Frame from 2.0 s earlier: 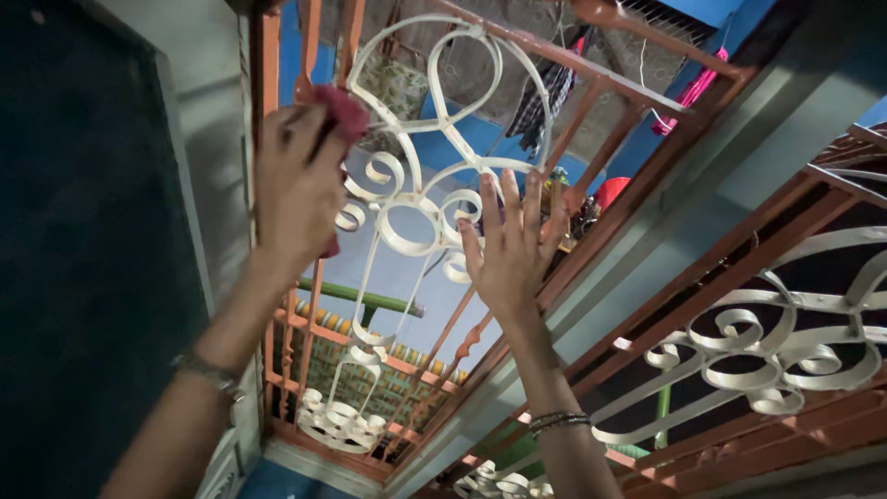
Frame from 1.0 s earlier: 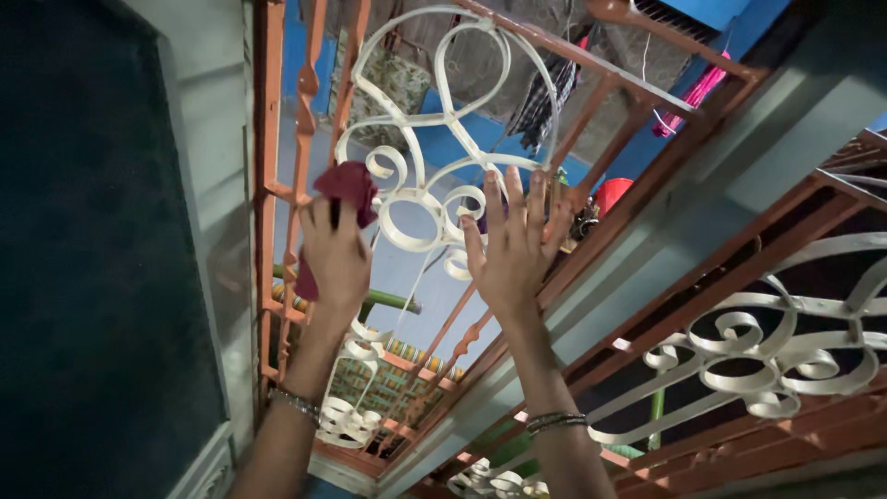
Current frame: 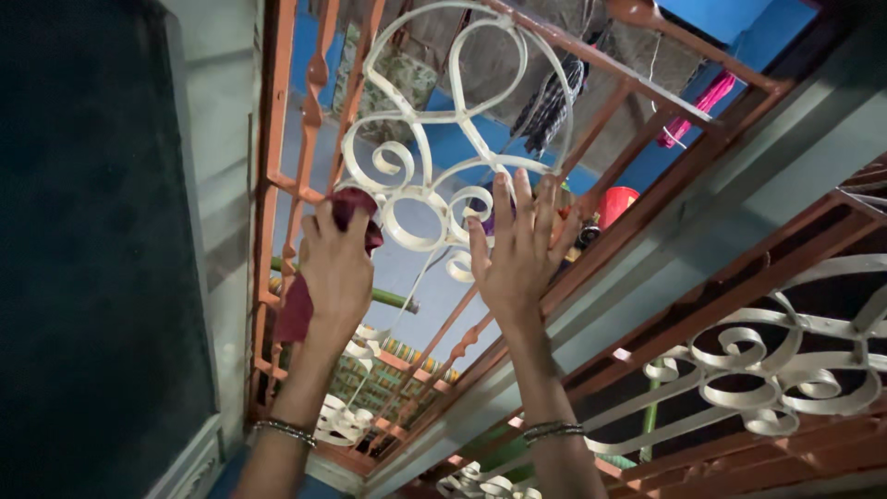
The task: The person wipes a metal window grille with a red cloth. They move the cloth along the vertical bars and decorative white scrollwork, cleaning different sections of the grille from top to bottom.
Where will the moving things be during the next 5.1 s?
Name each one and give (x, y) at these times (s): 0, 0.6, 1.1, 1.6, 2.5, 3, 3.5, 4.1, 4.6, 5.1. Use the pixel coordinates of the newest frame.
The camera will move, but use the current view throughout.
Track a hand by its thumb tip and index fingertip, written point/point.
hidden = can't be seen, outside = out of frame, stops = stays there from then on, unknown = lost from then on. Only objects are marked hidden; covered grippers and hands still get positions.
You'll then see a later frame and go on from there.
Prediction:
dark red cloth: (349, 219) (326, 222) (330, 209) (321, 263) (368, 254) (320, 283) (315, 236) (302, 232) (309, 235) (296, 333)
left hand: (353, 251)/(359, 217) (328, 250)/(341, 220) (328, 244)/(335, 222) (315, 280)/(326, 251) (341, 207)/(341, 182) (312, 246)/(315, 214) (317, 236)/(317, 201) (299, 219)/(292, 178) (302, 203)/(290, 171) (304, 271)/(289, 251)
right hand: (472, 221)/(501, 182) (470, 219)/(498, 181) (470, 217)/(498, 179) (466, 216)/(494, 177) (468, 213)/(498, 173) (470, 217)/(499, 175) (469, 216)/(497, 178) (469, 214)/(495, 176) (469, 212)/(496, 176) (451, 244)/(486, 201)

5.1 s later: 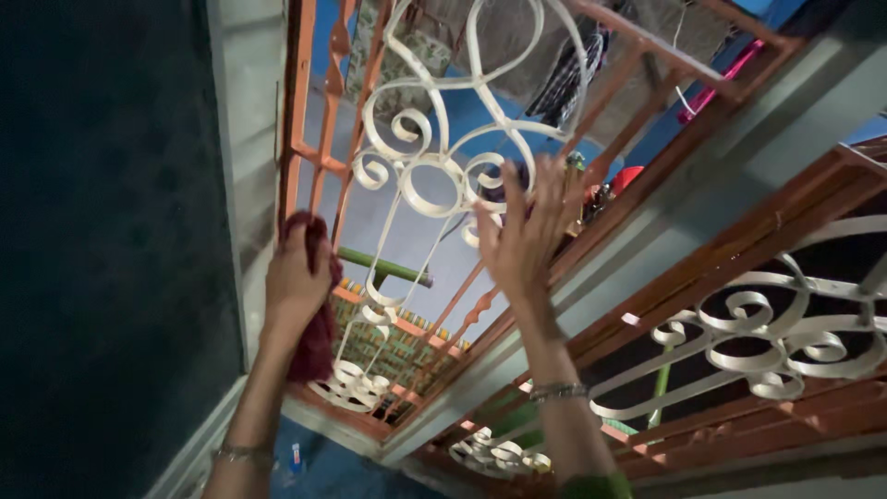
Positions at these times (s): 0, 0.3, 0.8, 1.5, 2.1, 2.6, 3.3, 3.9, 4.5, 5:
dark red cloth: (315, 298) (342, 338) (421, 368) (520, 268) (517, 270) (463, 296) (454, 288) (411, 211) (404, 254) (381, 257)
left hand: (322, 238)/(307, 219) (355, 292)/(348, 280) (412, 371)/(407, 336) (402, 184)/(396, 103) (396, 190)/(381, 113) (391, 180)/(379, 111) (389, 183)/(378, 116) (357, 169)/(368, 124) (358, 171)/(365, 133) (358, 168)/(367, 134)
right hand: (467, 213)/(504, 168) (351, 390)/(382, 312) (428, 367)/(445, 347) (505, 290)/(511, 267) (510, 300)/(518, 263) (453, 318)/(452, 285) (450, 302)/(447, 276) (405, 224)/(411, 184) (382, 244)/(394, 238) (384, 249)/(397, 237)

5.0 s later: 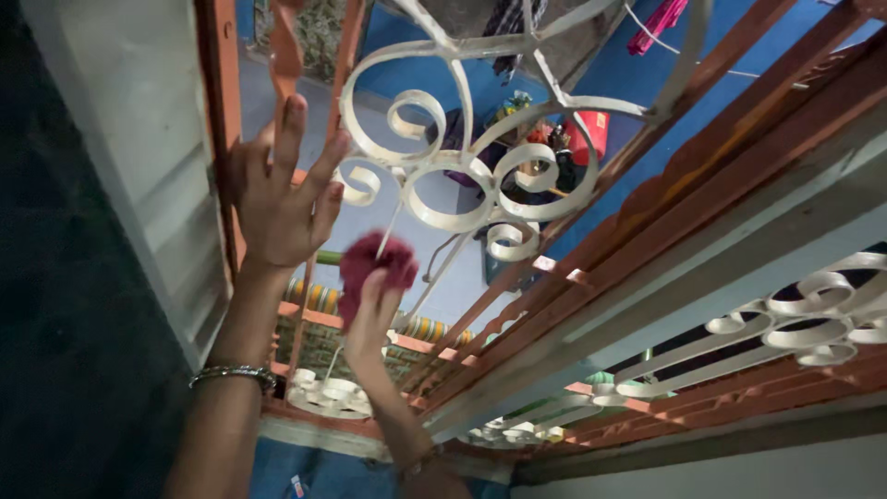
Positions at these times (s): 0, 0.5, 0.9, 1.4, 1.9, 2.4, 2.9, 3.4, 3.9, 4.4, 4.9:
dark red cloth: (374, 270) (356, 288) (381, 250) (355, 322) (468, 339) (445, 269) (409, 318) (418, 377) (385, 337) (387, 350) (512, 306)
left hand: (336, 174)/(344, 130) (327, 178)/(336, 133) (331, 179)/(336, 135) (330, 183)/(338, 140) (334, 194)/(345, 141) (330, 186)/(340, 140) (332, 193)/(343, 138) (335, 190)/(343, 143) (329, 195)/(341, 147) (332, 200)/(339, 147) (440, 297)/(451, 255)
right hand: (379, 262)/(387, 242) (350, 279)/(368, 262) (360, 249)/(380, 236) (369, 339)/(371, 296) (439, 345)/(465, 320) (434, 252)/(487, 242) (399, 308)/(435, 299) (403, 369)/(425, 343) (370, 349)/(372, 310) (379, 373)/(384, 330) (471, 325)/(480, 287)

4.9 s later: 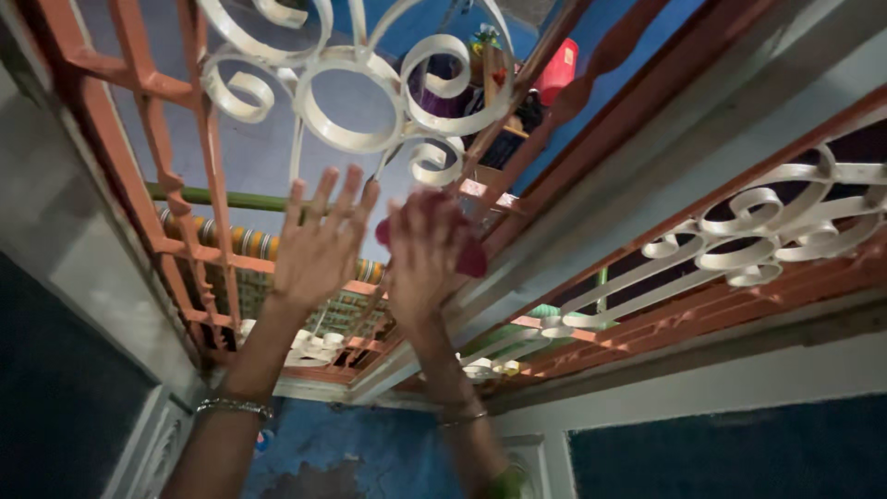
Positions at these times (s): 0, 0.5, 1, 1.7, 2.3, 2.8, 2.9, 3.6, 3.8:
dark red cloth: (437, 233) (351, 280) (359, 287) (372, 297) (370, 357) (426, 235) (415, 248) (453, 241) (442, 257)
left hand: (366, 229)/(371, 184) (292, 200)/(358, 185) (290, 207)/(355, 183) (297, 231)/(344, 187) (361, 333)/(364, 331) (435, 236)/(415, 214) (428, 245)/(414, 226) (469, 255)/(485, 235) (453, 270)/(462, 249)
right hand: (397, 256)/(401, 214) (345, 276)/(361, 254) (354, 305)/(358, 271) (355, 308)/(353, 264) (403, 329)/(405, 303) (526, 259)/(553, 224) (524, 263)/(548, 224) (523, 269)/(521, 238) (529, 270)/(527, 240)

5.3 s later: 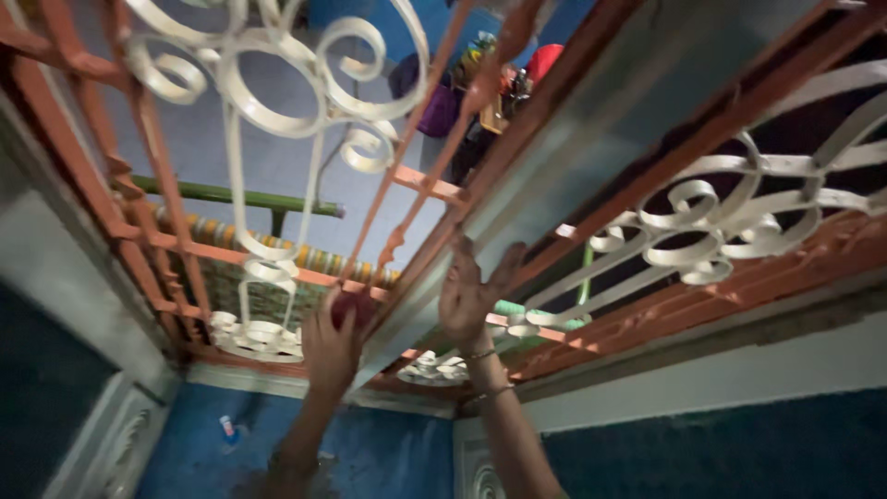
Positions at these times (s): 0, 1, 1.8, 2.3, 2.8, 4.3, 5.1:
dark red cloth: (352, 306) (284, 284) (228, 268) (230, 265) (268, 270) (138, 205) (152, 267)
left hand: (358, 322)/(353, 297) (342, 288)/(336, 258) (249, 269)/(233, 235) (227, 286)/(223, 252) (286, 294)/(275, 259) (47, 258)/(16, 205) (43, 263)/(12, 211)
right hand: (460, 268)/(461, 242) (462, 268)/(465, 239) (290, 312)/(272, 280) (261, 308)/(252, 275) (326, 302)/(326, 284) (115, 217)/(122, 203) (139, 297)/(109, 272)

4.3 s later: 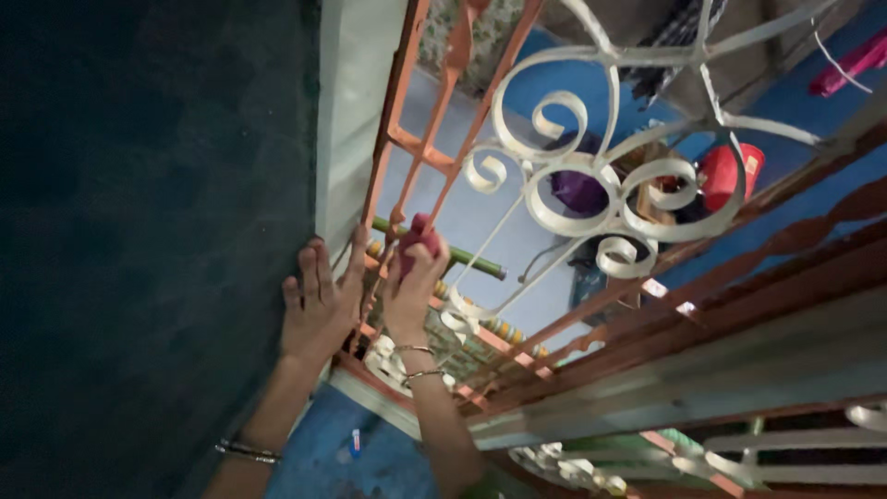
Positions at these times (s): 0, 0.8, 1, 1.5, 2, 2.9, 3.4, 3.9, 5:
dark red cloth: (417, 245) (395, 291) (402, 306) (381, 285) (414, 221) (387, 181) (384, 239) (373, 245) (365, 278)
left hand: (354, 271)/(359, 231) (354, 276)/(360, 237) (344, 276)/(359, 238) (333, 288)/(353, 242) (335, 292)/(356, 246) (341, 289)/(350, 245) stops
right hand: (396, 250)/(410, 242) (377, 312)/(368, 286) (374, 300)/(373, 271) (379, 300)/(375, 275) (383, 225)/(396, 190) (360, 230)/(383, 186) (383, 251)/(396, 219) (369, 271)/(365, 245) (375, 297)/(373, 262)

